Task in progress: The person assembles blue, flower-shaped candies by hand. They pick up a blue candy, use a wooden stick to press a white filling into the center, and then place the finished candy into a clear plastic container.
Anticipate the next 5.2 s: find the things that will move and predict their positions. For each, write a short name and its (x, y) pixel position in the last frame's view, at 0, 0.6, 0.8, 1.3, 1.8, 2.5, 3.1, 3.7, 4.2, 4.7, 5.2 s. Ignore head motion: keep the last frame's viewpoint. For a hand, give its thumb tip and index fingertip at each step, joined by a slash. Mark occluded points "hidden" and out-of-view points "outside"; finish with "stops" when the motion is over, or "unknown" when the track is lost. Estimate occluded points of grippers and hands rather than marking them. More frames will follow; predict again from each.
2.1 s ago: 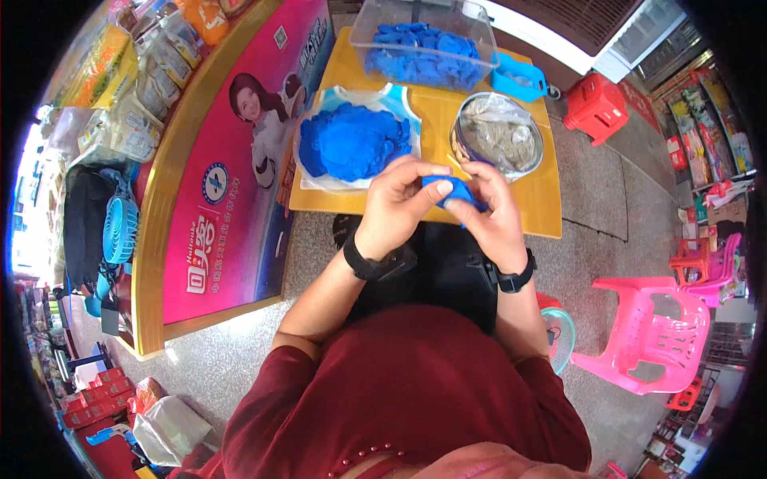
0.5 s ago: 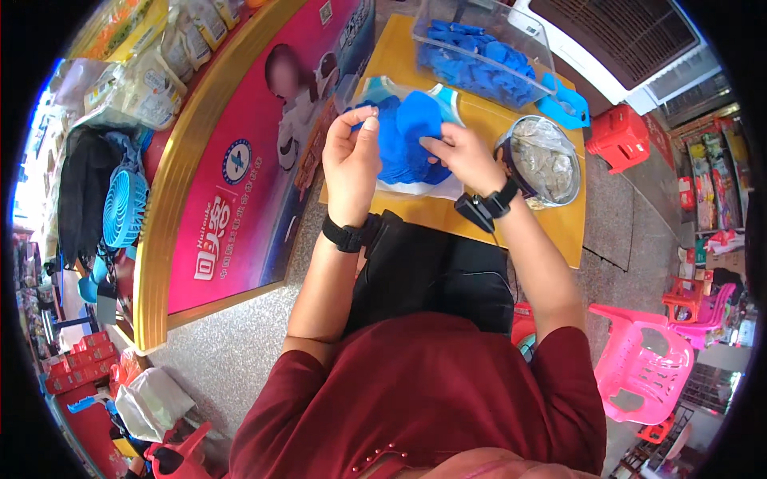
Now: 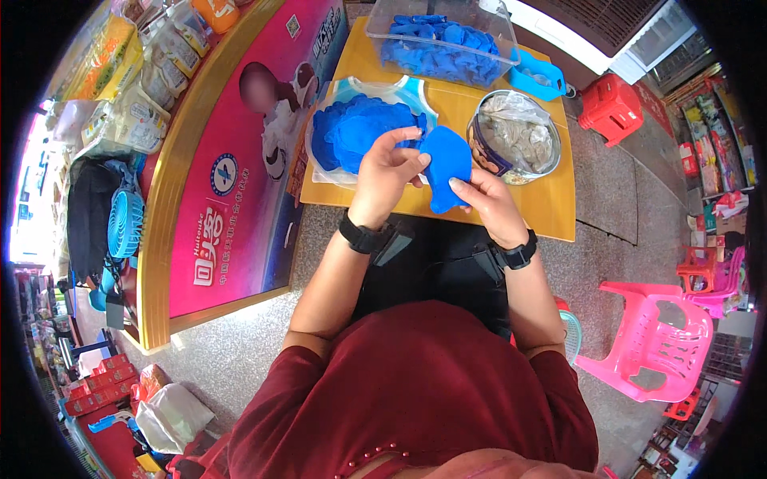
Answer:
blue fabric petal piece: (446, 165) (438, 174) (445, 167) (443, 163) (448, 162) (436, 174) (446, 187) (437, 194) (446, 205) (440, 200) (440, 202)
left hand: (427, 157)/(421, 135) (447, 167)/(437, 144) (439, 166)/(433, 139) (444, 169)/(431, 140) (450, 173)/(446, 166) (438, 177)/(431, 149) (432, 170)/(422, 138) (431, 161)/(436, 150) (440, 162)/(447, 147) (455, 185)/(452, 153) (452, 183)/(454, 149)
right hand: (454, 182)/(448, 184) (443, 188)/(449, 185) (453, 181)/(455, 175) (455, 180)/(451, 173) (458, 181)/(459, 171) (448, 175)/(445, 174) (456, 173)/(453, 170) (454, 189)/(446, 186) (452, 186)/(450, 184) (455, 179)/(456, 176) (448, 180)/(452, 175)

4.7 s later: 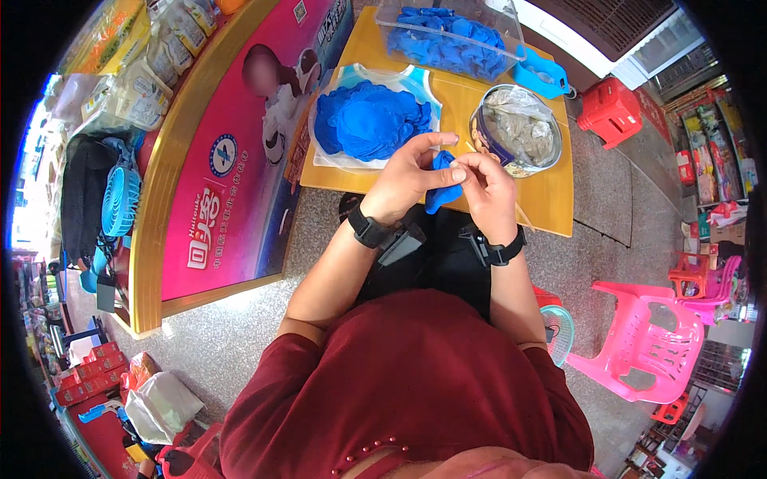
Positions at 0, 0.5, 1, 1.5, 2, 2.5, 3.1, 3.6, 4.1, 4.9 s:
blue fabric petal piece: (443, 187) (443, 188) (446, 173) (446, 150) (451, 152) (457, 175) (425, 149) (416, 135) (428, 146) (423, 137)
thin wooden stick: (518, 206) (518, 206) (518, 206) (518, 206) (518, 206) (518, 206) (484, 163) (477, 167) (459, 181) (442, 175)
left hand: (459, 172)/(456, 141) (457, 169)/(459, 137) (453, 174)/(456, 150) (428, 157)/(438, 139) (438, 154)/(432, 130) (457, 174)/(465, 154) (421, 139)/(428, 133) (405, 123)/(416, 117) (434, 141)/(426, 118) (417, 131)/(426, 137)
right hand: (459, 167)/(460, 164) (453, 167)/(456, 163) (467, 169)/(461, 169) (433, 188)/(447, 172) (472, 164)/(466, 166) (478, 158)/(476, 158) (485, 175)/(492, 169) (493, 190)/(496, 186) (473, 191)/(474, 186) (459, 185)/(444, 188)

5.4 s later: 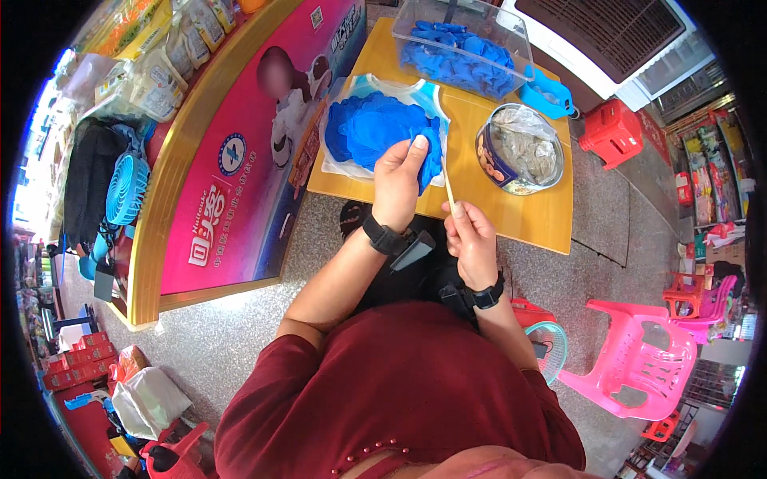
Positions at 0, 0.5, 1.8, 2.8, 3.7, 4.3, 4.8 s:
blue fabric petal piece: (429, 159) (426, 163) (426, 166) (434, 171) (438, 166) (447, 180) (444, 179)
thin wooden stick: (449, 194) (446, 195) (447, 186) (448, 186) (449, 195) (451, 219) (450, 211)
left hand: (423, 138)/(435, 153) (425, 130)/(438, 133) (421, 139)/(436, 138) (435, 146)/(444, 144) (437, 147)/(435, 140) (444, 154)/(456, 161) (437, 153)/(450, 157)
right hand: (459, 208)/(444, 208) (456, 208)/(441, 212) (458, 200)/(454, 192) (459, 198)/(452, 196) (463, 204)/(448, 210) (465, 206)/(451, 211) (461, 203)/(447, 204)

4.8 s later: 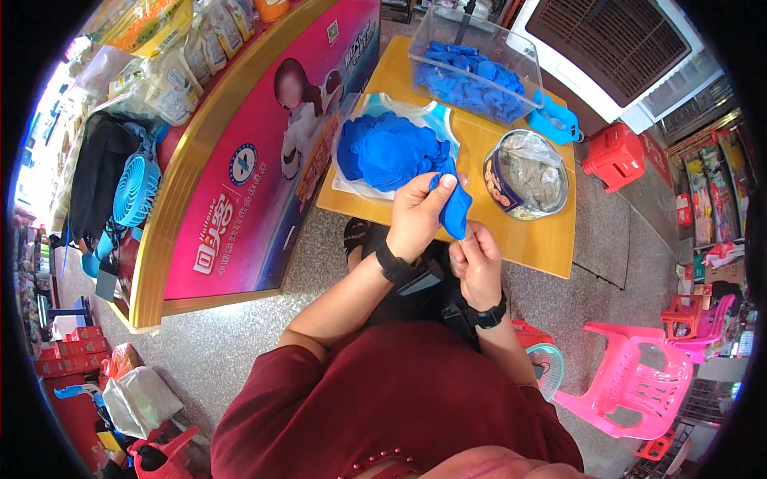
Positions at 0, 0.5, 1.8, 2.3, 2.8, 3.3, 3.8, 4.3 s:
blue fabric petal piece: (454, 205) (459, 220) (450, 185) (466, 178) (465, 182) (452, 189) stops
thin wooden stick: (463, 238) (481, 230) (472, 224) (475, 212) (476, 214) (464, 215) (461, 221) (471, 216)
left hand: (448, 179)/(461, 183) (471, 197)/(480, 204) (465, 202)/(480, 197) (454, 186)/(458, 193) (462, 191)/(453, 205) (455, 176)/(460, 193) stops
right hand: (468, 228)/(455, 229) (486, 237)/(482, 233) (481, 236)/(475, 236) (485, 228)/(475, 226) (483, 226)/(479, 221) (472, 230)/(467, 225) (471, 235)/(463, 236) (480, 229)/(468, 230)

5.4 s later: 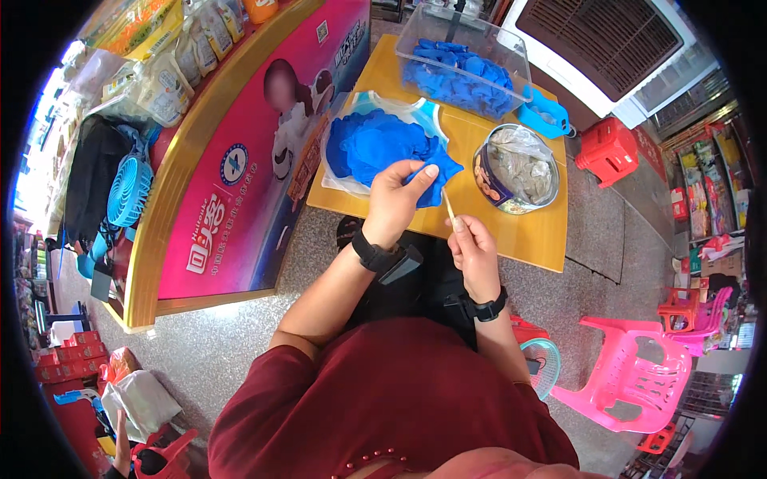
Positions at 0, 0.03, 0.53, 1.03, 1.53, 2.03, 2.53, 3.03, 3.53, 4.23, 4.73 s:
blue fabric petal piece: (436, 175) (438, 178) (427, 201) (443, 206) (436, 202) (445, 206) (439, 218) (440, 214) (443, 208) (425, 206) (435, 186)
thin wooden stick: (449, 207) (453, 206) (445, 216) (446, 243) (452, 226) (451, 246) (463, 228) (457, 227) (453, 244) (454, 226) (457, 216)
left hand: (435, 173)/(435, 170) (436, 173)/(436, 173) (424, 158)/(438, 168) (439, 174)/(449, 176) (436, 166)/(441, 160) (434, 173)/(442, 173) (457, 186)/(458, 195) (456, 187)/(457, 190) (441, 175)/(448, 175) (435, 168)/(444, 179) (432, 168)/(441, 153)
right hand: (460, 221)/(450, 222) (461, 219)/(451, 221) (454, 227)/(445, 229) (456, 232)/(446, 232) (458, 231)/(448, 230) (456, 229)/(445, 230) (467, 238)/(466, 231) (461, 231)/(452, 230) (461, 232)/(451, 235) (472, 234)/(472, 229) (467, 229)/(456, 230)

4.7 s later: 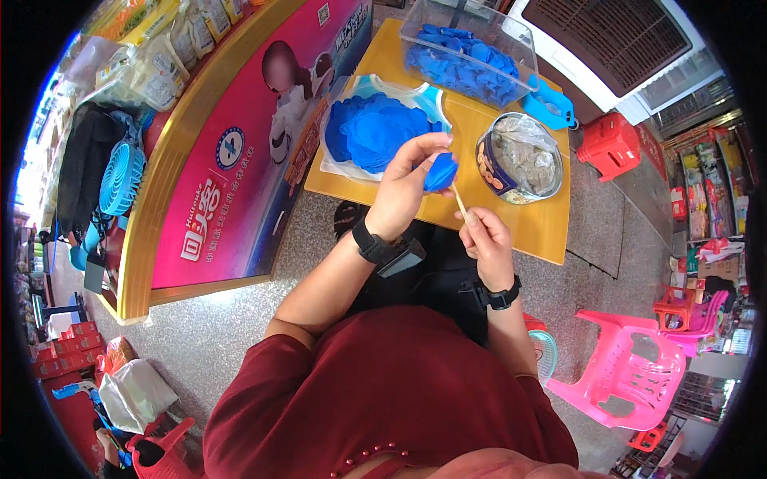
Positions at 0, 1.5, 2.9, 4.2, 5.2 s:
blue fabric petal piece: (440, 172) (450, 167) (452, 184) (446, 185) (441, 183)
thin wooden stick: (460, 204) (469, 197) (494, 209) stops
left hand: (437, 153)/(446, 139) (448, 160)/(454, 173) (447, 166)/(433, 142) (447, 172)/(443, 167) (444, 171)/(439, 165)
right hand: (470, 217)/(458, 219) (478, 209)/(464, 210) (470, 187)/(464, 191) (521, 151)/(523, 146) (504, 162)/(506, 139)

